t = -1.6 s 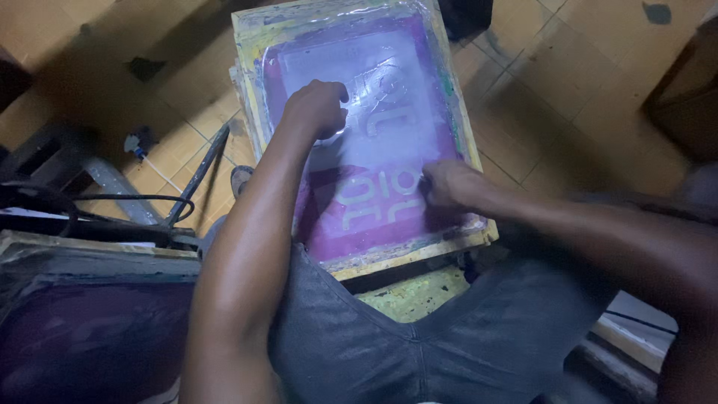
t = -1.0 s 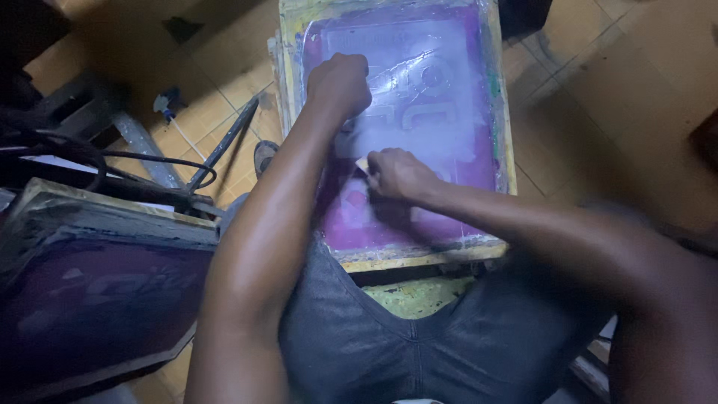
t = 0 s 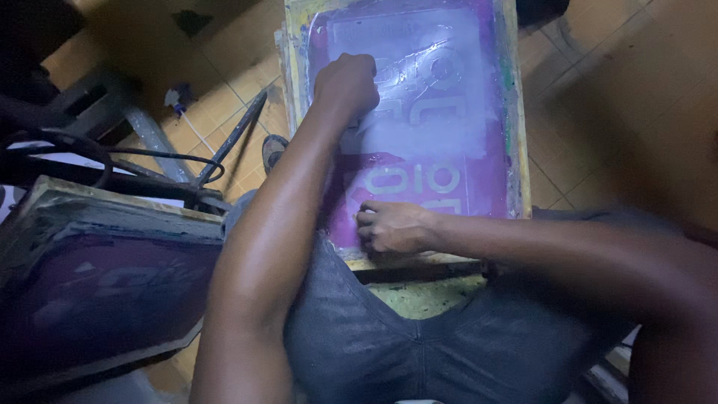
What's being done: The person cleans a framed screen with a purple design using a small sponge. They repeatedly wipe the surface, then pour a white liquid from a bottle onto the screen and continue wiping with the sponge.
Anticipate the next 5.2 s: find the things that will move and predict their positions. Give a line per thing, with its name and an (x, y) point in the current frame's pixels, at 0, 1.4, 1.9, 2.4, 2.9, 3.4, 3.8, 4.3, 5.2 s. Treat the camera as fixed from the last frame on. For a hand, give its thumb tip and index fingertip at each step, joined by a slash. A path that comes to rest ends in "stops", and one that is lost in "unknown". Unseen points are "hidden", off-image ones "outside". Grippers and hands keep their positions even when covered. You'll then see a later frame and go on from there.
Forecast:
small flat orange sponge: (366, 213) (427, 194) (352, 183) (348, 229) (390, 216) (430, 204) (462, 194) (366, 229) hidden
left hand: (359, 91)/(368, 84) (377, 93)/(393, 86) (363, 86)/(371, 76) (358, 96)/(360, 83) (372, 100)/(374, 84) (379, 104)/(380, 88) (383, 102)/(382, 87) (361, 118)/(361, 111) (348, 82)/(351, 68)
right hand: (374, 250)/(379, 243) (419, 204)/(430, 191) (350, 181)/(357, 178) (347, 260)/(344, 251) (415, 247)/(400, 238) (483, 187)/(484, 188) (480, 217)/(472, 204) (379, 249)/(372, 247) (459, 143)/(458, 145)

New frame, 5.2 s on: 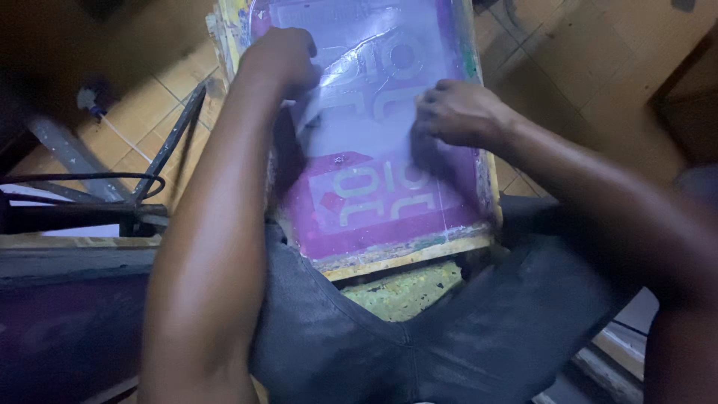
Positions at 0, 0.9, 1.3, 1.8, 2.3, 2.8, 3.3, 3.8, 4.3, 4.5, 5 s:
small flat orange sponge: hidden (447, 80) (451, 77) (447, 72) (443, 73) (441, 73) (428, 85) (364, 87) (294, 110) (295, 117) (297, 135)
left hand: (311, 72)/(313, 55) (266, 66)/(269, 64) (279, 69)/(274, 54) (279, 69)/(278, 54) (282, 72)/(278, 59) (283, 74)/(279, 64) (287, 85)/(292, 71) (297, 82)/(297, 76) (293, 65)/(302, 51) (294, 68)/(310, 51) (303, 73)/(308, 60)
right hand: (433, 131)/(432, 133) (429, 84)/(447, 90) (459, 101)/(450, 75) (445, 87)/(451, 82) (448, 101)/(449, 83) (445, 92)/(449, 81) (422, 102)/(426, 85) (358, 99)/(371, 92) (293, 121)/(300, 115) (291, 143)/(293, 135) (305, 157)/(301, 156)

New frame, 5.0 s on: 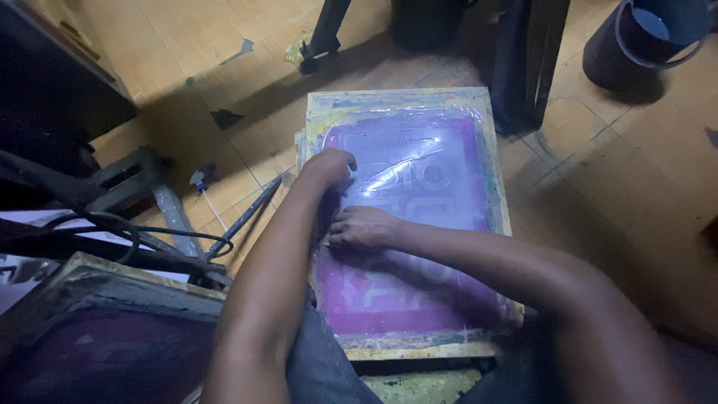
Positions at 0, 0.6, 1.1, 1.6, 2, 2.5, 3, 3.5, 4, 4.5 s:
small flat orange sponge: (335, 224) (359, 206) (434, 180) (485, 175) (464, 183) (442, 171) (355, 163) (325, 213) (352, 189) (377, 165)
left hand: (349, 179)/(355, 170) (347, 179)/(351, 171) (352, 176)/(359, 171) (353, 181)/(361, 174) (349, 187)/(359, 173) (330, 187)/(336, 177) (303, 163)/(305, 166) (309, 167)/(312, 169) (328, 169)/(331, 173) (376, 198)/(379, 197)
right hand: (338, 243)/(335, 242) (371, 223)/(369, 224) (465, 177)/(444, 163) (498, 181)/(490, 185) (467, 208)/(462, 196) (432, 177)/(441, 171) (352, 166)/(358, 163) (343, 231)/(333, 221) (336, 228)/(338, 226) (397, 157)/(388, 165)

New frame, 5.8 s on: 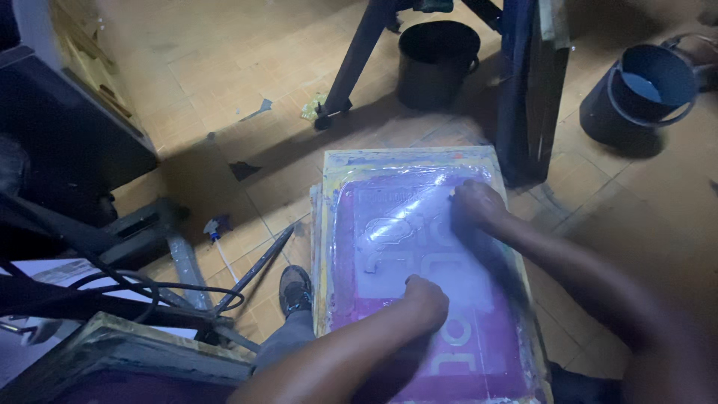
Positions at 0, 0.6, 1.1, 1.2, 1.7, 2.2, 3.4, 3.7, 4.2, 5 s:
small flat orange sponge: (453, 192) (384, 188) (346, 209) (342, 216) (364, 218) (437, 191) (474, 241) (474, 239) (471, 242) hidden
left hand: (436, 311)/(433, 305) (437, 312)/(434, 306) (425, 309)/(424, 306) (426, 307)/(426, 305) (431, 305)/(428, 303) (429, 307)/(428, 302) (375, 262)/(377, 254) (368, 266)/(367, 259) (362, 268)/(362, 262) (349, 262)/(351, 237)
right hand: (453, 207)/(460, 205) (380, 189)/(391, 193) (354, 219)/(354, 217) (348, 228)/(349, 226) (372, 236)/(377, 237) (440, 196)/(435, 201) (486, 249)/(470, 240) (471, 241)/(474, 231) (485, 255)/(487, 256) (452, 257)/(454, 258)

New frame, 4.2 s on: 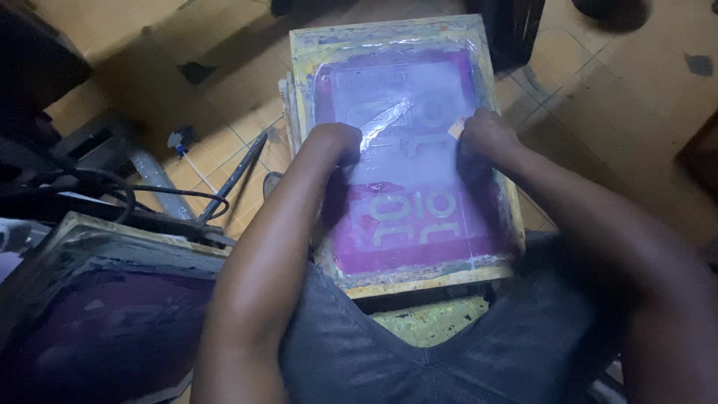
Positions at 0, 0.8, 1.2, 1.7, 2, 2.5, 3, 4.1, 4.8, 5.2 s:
small flat orange sponge: (457, 129) hidden hidden (341, 248) (348, 264) (375, 234) (448, 207) (386, 255) (375, 256) (368, 258)
left hand: (349, 163)/(347, 157) (335, 158)/(334, 132) (337, 148)/(340, 148) (340, 153)/(340, 151) (342, 154)/(340, 155) (357, 152)/(360, 152) (381, 153)/(383, 151) (387, 166)/(390, 165) (374, 174)/(377, 165) (386, 184)/(391, 168)
right hand: (470, 141)/(472, 141) (439, 144)/(441, 145) (373, 201)/(368, 190) (341, 270)/(331, 256) (350, 289)/(342, 275) (411, 261)/(403, 255) (464, 234)/(447, 232) (397, 272)/(399, 269) (345, 289)/(343, 285) (370, 282)/(373, 287)

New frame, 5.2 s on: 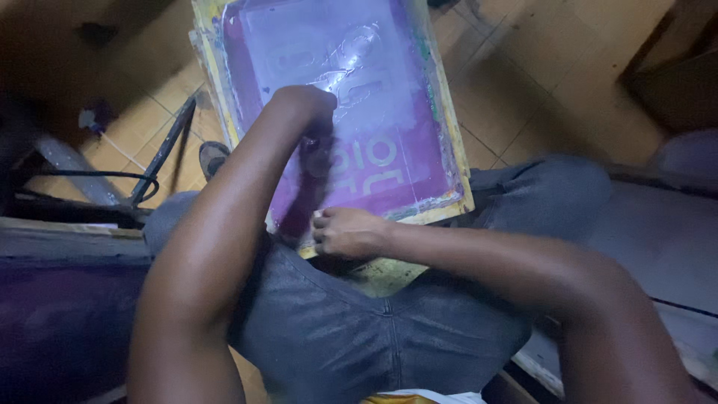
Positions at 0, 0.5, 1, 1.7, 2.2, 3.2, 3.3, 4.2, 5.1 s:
small flat orange sponge: (317, 215) (387, 191) (451, 169) (420, 133) (308, 138) (307, 138) (319, 118) hidden hidden
left hand: (326, 135)/(331, 117) (334, 135)/(338, 120) (338, 131)/(342, 115) (302, 116)/(295, 105) (285, 87)/(291, 93) (305, 107)/(301, 102) (300, 109)/(297, 104) (308, 111)/(306, 99) (257, 51)/(264, 63)
right hand: (323, 239)/(327, 244) (422, 203)/(430, 205) (455, 168)/(454, 172) (414, 138)/(423, 142) (301, 124)/(305, 125) (327, 160)/(324, 157) (340, 141)/(338, 141) (415, 122)/(415, 117) (284, 94)/(299, 95)

